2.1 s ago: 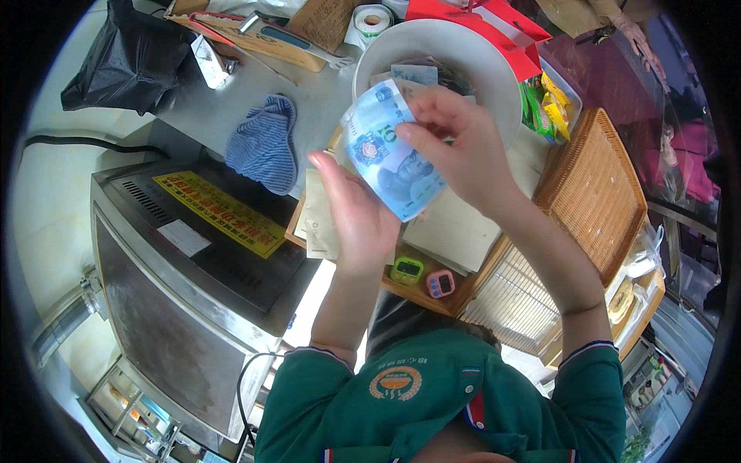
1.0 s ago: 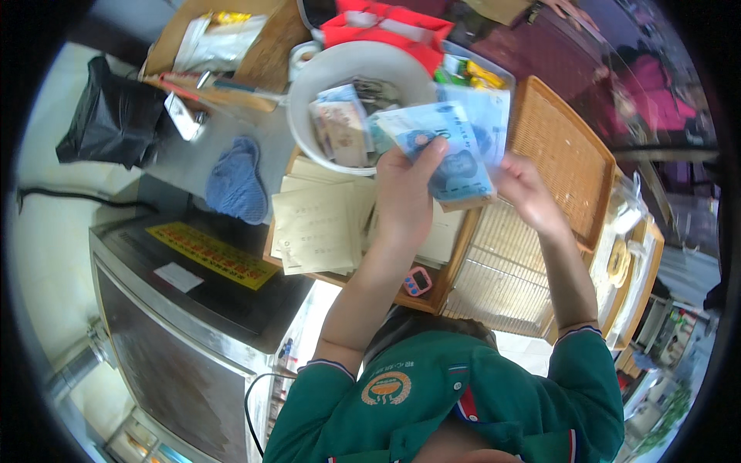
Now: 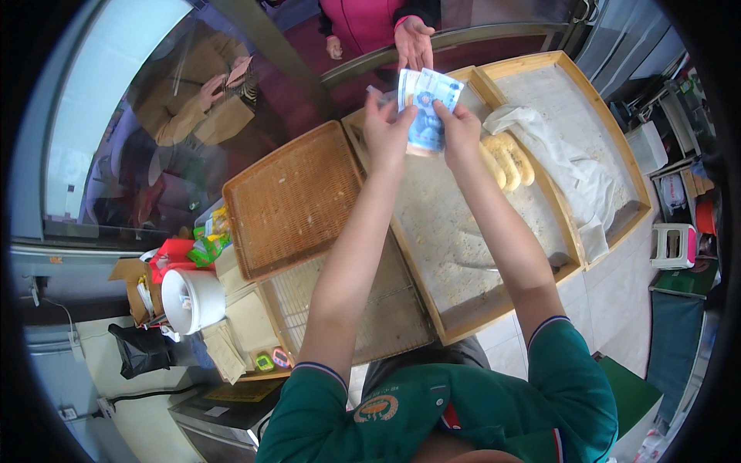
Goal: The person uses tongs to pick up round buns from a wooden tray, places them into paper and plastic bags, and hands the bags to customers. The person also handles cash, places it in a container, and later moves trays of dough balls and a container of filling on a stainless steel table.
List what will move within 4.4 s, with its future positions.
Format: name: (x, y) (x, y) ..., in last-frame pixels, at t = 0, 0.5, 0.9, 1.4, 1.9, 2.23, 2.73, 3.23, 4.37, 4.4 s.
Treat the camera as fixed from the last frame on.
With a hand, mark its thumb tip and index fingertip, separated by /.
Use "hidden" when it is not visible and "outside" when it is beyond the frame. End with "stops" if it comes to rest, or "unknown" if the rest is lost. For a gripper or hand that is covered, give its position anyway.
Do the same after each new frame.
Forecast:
blue banknotes: (426, 106) (420, 76) hidden hidden hidden hidden hidden hidden hidden hidden
metal tongs: (475, 255) (475, 255) (475, 255) (493, 250) (462, 243) (399, 289) (377, 293) (374, 294) (413, 263) (414, 262)
stack of cream paper bags: (232, 273) (232, 273) (232, 273) (232, 273) (232, 273) (234, 270) (225, 294) (240, 330) hidden hidden
left hand: (411, 110)/(403, 99) (395, 80)/(389, 82) (375, 143)/(418, 137) (305, 301)/(294, 289) (233, 285)/(226, 279) (243, 294)/(237, 284) (221, 303)/(215, 295) (249, 297)/(241, 294) (231, 273)/(228, 272) (231, 274)/(228, 275)
right hand: (435, 101)/(430, 101) (438, 73)/(437, 75) (430, 172)/(427, 136) (518, 266)/(513, 241) (459, 277)/(469, 250) (401, 321)/(405, 293) (385, 329)/(389, 302) (386, 329)/(386, 302) (436, 297)/(434, 269) (436, 295)/(435, 268)

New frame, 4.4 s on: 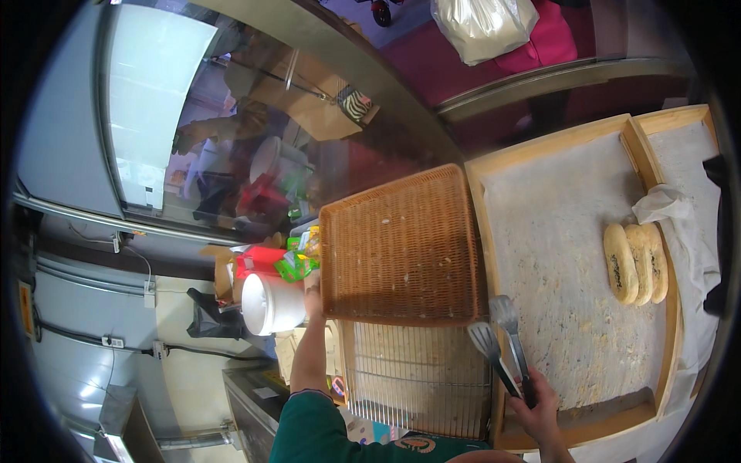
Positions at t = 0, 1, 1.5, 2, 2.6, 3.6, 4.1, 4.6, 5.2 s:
metal tongs: (506, 352) (526, 340) (626, 316) (479, 402) (447, 426) (417, 332) (400, 281) stops
brown paper bag: hidden (335, 326) (339, 329) (415, 336) (410, 356) (397, 366) stops
round sesame bun: (619, 264) (619, 264) (617, 261) (464, 367) (435, 392) (415, 388) stops
left hand: (320, 288)/(317, 287) (361, 336)/(359, 334) (364, 337)/(363, 337) (431, 360)/(425, 362) (419, 380)/(415, 382) (435, 448)/(437, 446) (488, 406)/(487, 402) (484, 408)/(488, 404) (492, 404)/(499, 400)
right hand: (510, 403)/(523, 371) (534, 390)/(554, 359) (629, 349)/(644, 334) (509, 436)/(512, 421) (469, 443)/(475, 432) (431, 366)/(439, 357) (494, 413)/(501, 404) (490, 412)/(492, 411) (496, 415)/(495, 412)

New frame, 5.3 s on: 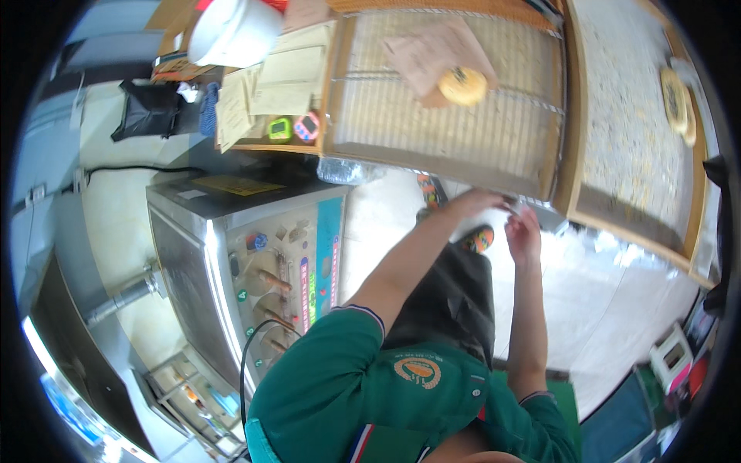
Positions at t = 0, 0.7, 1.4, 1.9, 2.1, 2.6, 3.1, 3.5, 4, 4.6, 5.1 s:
crumpled plastic scrap: (511, 206) (240, 106) (222, 69) (222, 69) (222, 69) (222, 69) (222, 69) hidden hidden hidden hidden
bundle of white plastic bags: hidden (140, 67) (174, 51) (121, 45) (124, 39) (229, 86) (249, 60) (417, 180) (518, 286) (517, 304) (526, 293)
left hand: (507, 198)/(514, 198) (203, 104)/(212, 99) (207, 35)/(212, 24) (129, 48)/(133, 47) (136, 42)/(141, 38) (181, 79)/(189, 83) (228, 56)/(253, 41) (394, 114)/(446, 119) (527, 244)/(542, 244) (531, 268)/(546, 258) (541, 250)/(560, 250)
right hand: (523, 209)/(524, 207) (355, 148)/(345, 132) (325, 48)/(318, 45) (291, 33)/(281, 29) (203, 33)/(207, 6) (237, 78)/(248, 71) (278, 63)/(282, 57) (436, 188)/(460, 143) (534, 286)/(523, 249) (550, 322)/(534, 301) (544, 341)/(559, 334)

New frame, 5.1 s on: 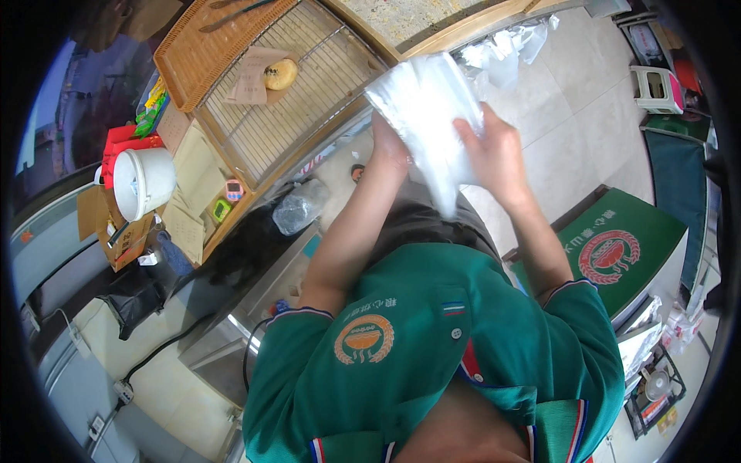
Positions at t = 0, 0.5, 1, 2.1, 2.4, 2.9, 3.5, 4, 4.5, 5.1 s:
bundle of white plastic bags: (428, 122) (425, 132) (407, 134) (427, 90) (427, 90) (427, 90) (427, 90) hidden hidden hidden
clear plastic bag: hidden hidden hidden (391, 118) (385, 150) (389, 140) (347, 187) (264, 70) (202, 43) (213, 90)
left hand: (396, 89)/(414, 79) (419, 127)/(424, 118) (407, 153)/(387, 129) (372, 130)/(371, 125) (374, 146)/(376, 141) (376, 140)/(376, 141) (338, 177)/(333, 176) (216, 100)/(215, 97) (156, 71)/(161, 70) (254, 109)/(257, 105)
right hand: (462, 121)/(470, 109) (464, 132)/(461, 126) (423, 133)/(422, 135) (404, 106)/(406, 102) (389, 142)/(393, 143) (401, 135)/(401, 130) (364, 199)/(367, 198) (301, 32)/(308, 43) outside (272, 77)/(275, 59)

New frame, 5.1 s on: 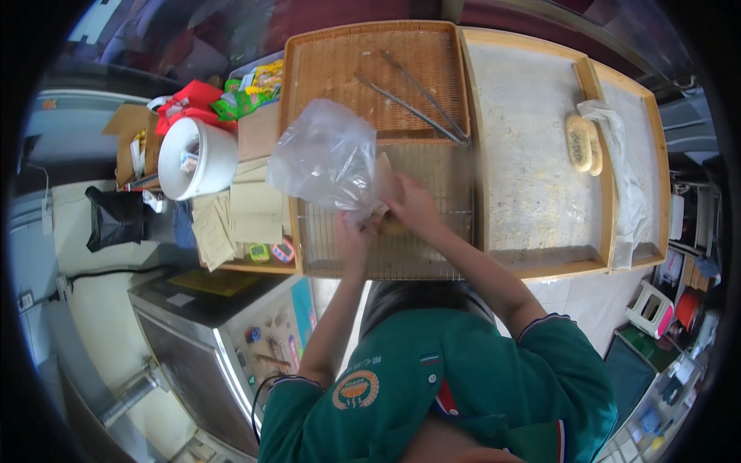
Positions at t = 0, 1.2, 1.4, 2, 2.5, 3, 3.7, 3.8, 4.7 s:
brown paper bag: (387, 185) (462, 184) (473, 205) (525, 252) (564, 293) hidden hidden hidden hidden
clear plastic bag: (326, 156) (464, 196) (459, 199) (410, 274) (550, 271) (569, 227) (551, 201) (550, 197) (583, 170)
left hand: (352, 215)/(356, 211) (443, 260)/(453, 248) (418, 199)/(426, 192) (398, 242)/(401, 214) (501, 240)/(515, 231) (552, 183)/(570, 208) (542, 193)/(536, 184) (517, 170)/(512, 168) (582, 198)/(591, 167)
right hand: (386, 199)/(398, 176) (463, 182)/(453, 173) (466, 231)/(475, 212) (439, 307)/(436, 297) (556, 267)/(550, 258) (566, 273)/(569, 265) (559, 198)/(570, 202) (569, 213)/(581, 211) (587, 166)/(587, 156)

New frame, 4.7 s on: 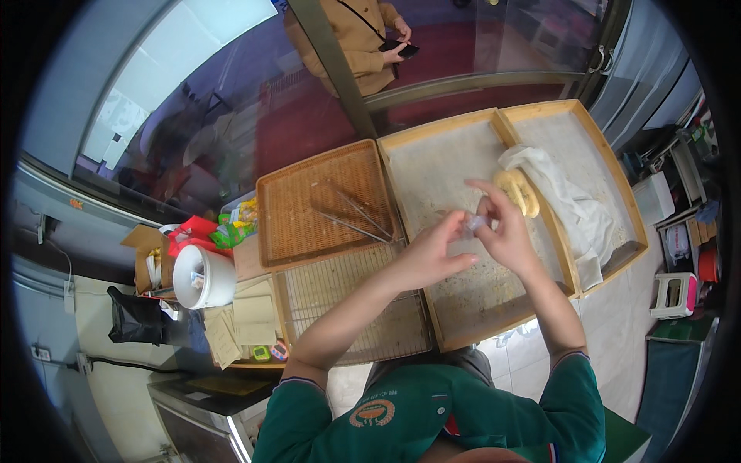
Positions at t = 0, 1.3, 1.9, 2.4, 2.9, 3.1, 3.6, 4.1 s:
clear plastic bag: (469, 228) (430, 163) (434, 145) (434, 148) (433, 149) (433, 149) (422, 146) (427, 140)
white cloth: (570, 208) (570, 208) (570, 208) (570, 208) (570, 208) (570, 208) (570, 208) (559, 196)
left hand: (473, 252)/(475, 222) (434, 180)/(430, 169) (437, 132)/(435, 129) (420, 121)/(426, 120) (420, 104)/(422, 105) (406, 99)/(410, 103) (406, 95)/(405, 93) (506, 163)/(507, 159)
right hand: (474, 222)/(472, 214) (433, 135)/(431, 136) (431, 96)/(433, 104) (426, 102)/(428, 109) (426, 89)/(425, 99) (422, 96)/(422, 97) (448, 105)/(446, 94) (589, 205)/(588, 197)

